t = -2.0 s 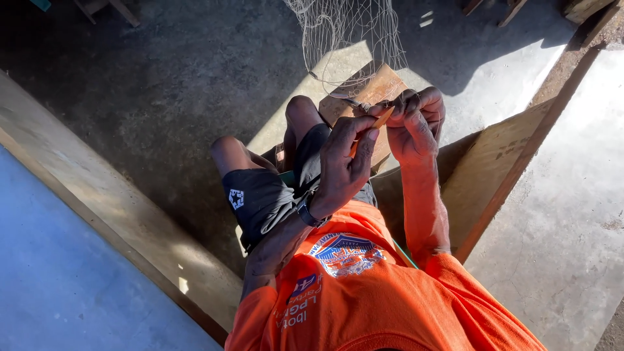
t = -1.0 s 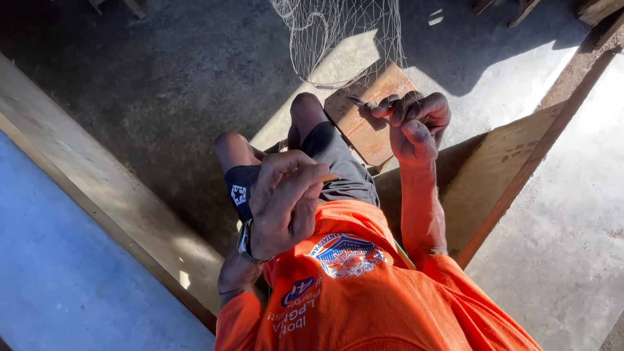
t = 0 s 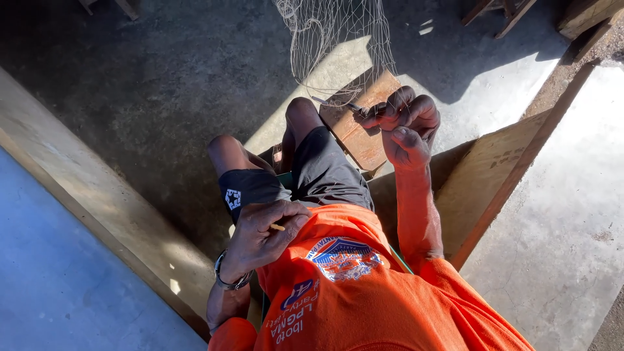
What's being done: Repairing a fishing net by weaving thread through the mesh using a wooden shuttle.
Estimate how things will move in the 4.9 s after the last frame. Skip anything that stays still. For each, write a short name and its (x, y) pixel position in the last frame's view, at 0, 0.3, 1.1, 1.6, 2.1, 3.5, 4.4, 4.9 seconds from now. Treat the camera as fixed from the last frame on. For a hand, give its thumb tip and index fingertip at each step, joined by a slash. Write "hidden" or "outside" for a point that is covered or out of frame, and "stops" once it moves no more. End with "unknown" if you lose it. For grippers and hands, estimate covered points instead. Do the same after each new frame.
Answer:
wooden netting shuttle: (273, 226) (280, 237) (223, 204) (211, 174) (193, 149) (297, 176) (353, 127) (267, 180)
white fishing net: (338, 41) (337, 42) (359, 52) (350, 61) (347, 66) (353, 55) (327, 55) (330, 61)
left hand: (304, 217)/(314, 214) (310, 231)/(322, 226) (252, 192)/(261, 191) (239, 162)/(249, 162) (212, 133)/(226, 125) (323, 176)/(324, 164) (375, 143)/(384, 132) (281, 185)/(292, 155)
right hand: (393, 134)/(408, 124) (397, 122)/(414, 117) (399, 132)/(421, 124) (388, 149)/(415, 132) (389, 145)/(416, 132) (415, 124)/(416, 124) (391, 123)/(381, 130) (398, 117)/(389, 122)

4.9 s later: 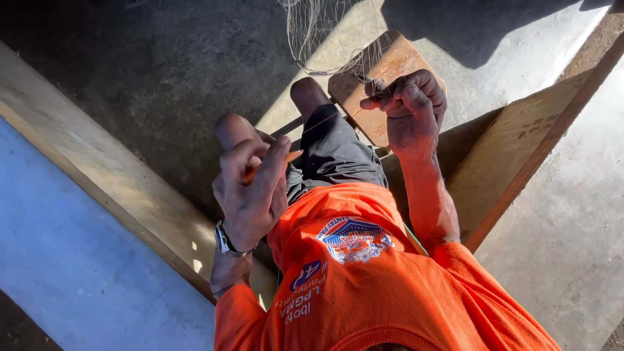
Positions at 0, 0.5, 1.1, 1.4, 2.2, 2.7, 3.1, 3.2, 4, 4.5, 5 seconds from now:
wooden netting shuttle: (263, 168) (325, 244) (408, 237) (400, 203) (374, 92) (333, 93) (333, 73) (338, 82) (373, 101) (382, 168) (387, 208)
white fishing net: (331, 31) (352, 34) (356, 14) (351, 6) outside (339, 2) (338, 5) (344, 2) (325, 15) (348, 23) (398, 37)
left hand: (279, 173)/(288, 140) (334, 238)/(351, 225) (421, 254)/(450, 224) (333, 119)/(338, 109) (403, 116)/(411, 101) (341, 94)/(366, 86) (350, 76)/(372, 81) (356, 93)/(376, 90) (390, 112)/(403, 113) (345, 178)/(352, 161) (395, 198)/(405, 183)
right hand: (409, 90)/(399, 97) (418, 91)/(417, 91) (428, 106)/(430, 99) (431, 89)/(430, 89) (424, 84)/(411, 96) (437, 82)/(420, 94) (431, 85)/(416, 98) (431, 84)/(414, 98) (411, 85)/(405, 101) (441, 83)/(423, 87) (484, 81)/(458, 81)

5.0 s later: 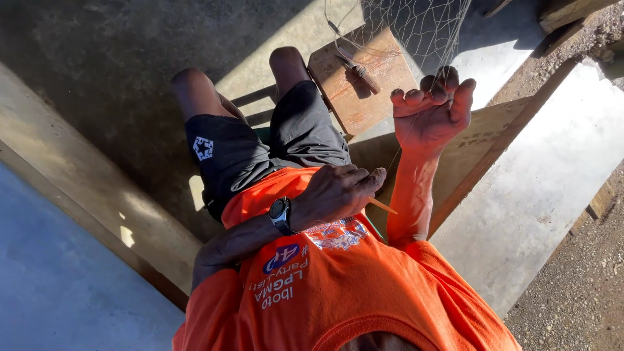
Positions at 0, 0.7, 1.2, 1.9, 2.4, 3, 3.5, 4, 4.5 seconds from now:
wooden netting shuttle: (366, 197) (415, 213) (414, 213) (369, 194) (304, 100) (311, 90) (327, 71) (357, 36) (396, 26)
white fishing net: (405, 25) (435, 10) (441, 11) (416, 5) (447, 51) (442, 28) (438, 9) outside outside
left hand: (374, 188)/(388, 175) (435, 213)/(468, 194) (434, 214)/(463, 200) (379, 189)/(390, 189) (306, 78)/(316, 80) (302, 79)/(307, 80) (379, 215)/(399, 216) (353, 63)/(369, 56) (414, 29)/(423, 44)
right hand: (471, 89)/(453, 84) (516, 99)/(500, 74) (534, 105)/(518, 83) (489, 112)/(485, 105) (443, 72)/(464, 77) (439, 57)/(457, 62) (413, 60)/(445, 51) (465, 65)/(462, 64) (482, 80)/(458, 86)

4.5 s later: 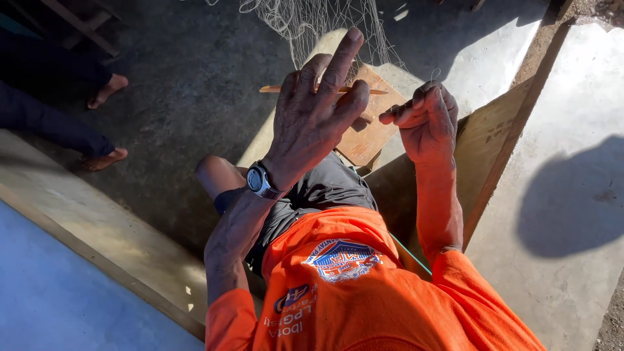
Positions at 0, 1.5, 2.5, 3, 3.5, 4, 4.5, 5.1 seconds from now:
wooden netting shuttle: (324, 90) (364, 116) (345, 119) (341, 120) (352, 125) stops
small knife with wooden handle: (361, 115) (361, 115) (361, 115) (361, 115) (361, 115) (355, 110) (402, 153) (392, 89)
white fishing net: (330, 23) (304, 46) (335, 53) (356, 43) (345, 15) outside outside (368, 19)
left hand: (345, 83)/(354, 92) (383, 129)/(397, 120) (351, 214)/(368, 195) (340, 106)/(339, 108) (335, 128)/(325, 116) (374, 122)/(370, 116) (401, 166)/(403, 151) (396, 97)/(403, 93)
right hand: (435, 93)/(415, 105) (391, 90)/(383, 106) (407, 97)/(403, 101) (444, 37)/(438, 45) unknown

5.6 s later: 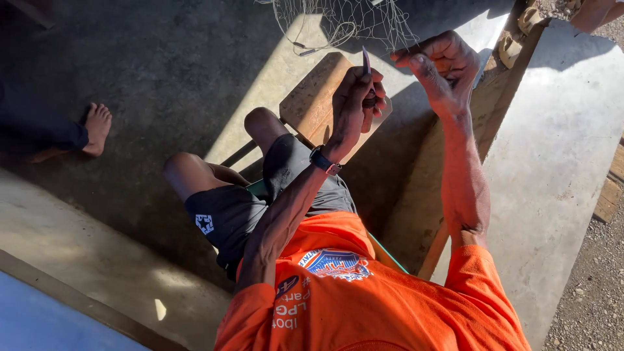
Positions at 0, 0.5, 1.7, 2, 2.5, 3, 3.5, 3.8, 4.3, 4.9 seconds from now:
small knife with wooden handle: (367, 78) (386, 69) (387, 79) (378, 63) (339, 94) (320, 109) (325, 115) stops
white fishing net: (346, 20) (339, 23) (334, 20) (333, 9) (346, 24) (358, 39) outside outside (287, 63) (240, 100)
left hand: (369, 78)/(380, 81) (386, 66)/(384, 87) (388, 73)/(371, 103) (376, 53)/(371, 84) (321, 82)/(316, 95) (333, 112)/(342, 108) (365, 94)/(368, 89) (358, 84)/(362, 77) (271, 133)/(269, 136) (235, 154)/(239, 149)
right hand: (410, 56)/(414, 56) (416, 68)/(417, 70) (408, 55)/(413, 59) (433, 32)/(421, 42) unknown

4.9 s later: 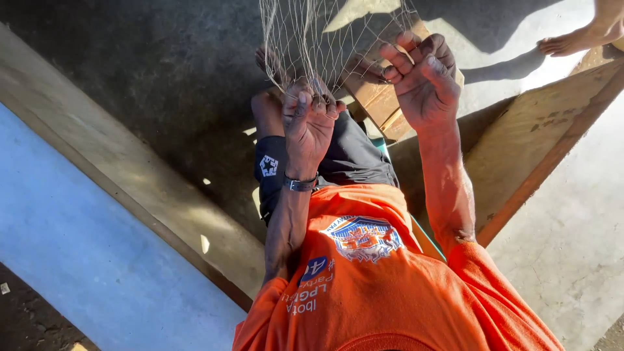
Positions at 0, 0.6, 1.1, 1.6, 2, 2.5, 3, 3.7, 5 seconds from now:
white fishing net: (322, 39) (319, 26) (312, 47) (313, 36) (315, 44) (322, 50) (317, 54) (329, 35) (318, 19)
left hand: (306, 97)/(311, 92) (310, 94)/(313, 95) (314, 99)/(312, 83) (357, 87)/(347, 54) (351, 94)/(344, 68) (355, 98)/(346, 74) (354, 98)/(345, 78) (375, 93)/(365, 62) (370, 86)/(342, 47)
right hand: (424, 59)/(426, 56) (421, 72)/(407, 73) (407, 75)/(408, 70) (407, 73)/(414, 68) (389, 72)/(402, 66) (384, 88)/(396, 73) (380, 90)/(395, 71) (388, 71)/(413, 58) (391, 64)/(391, 60)

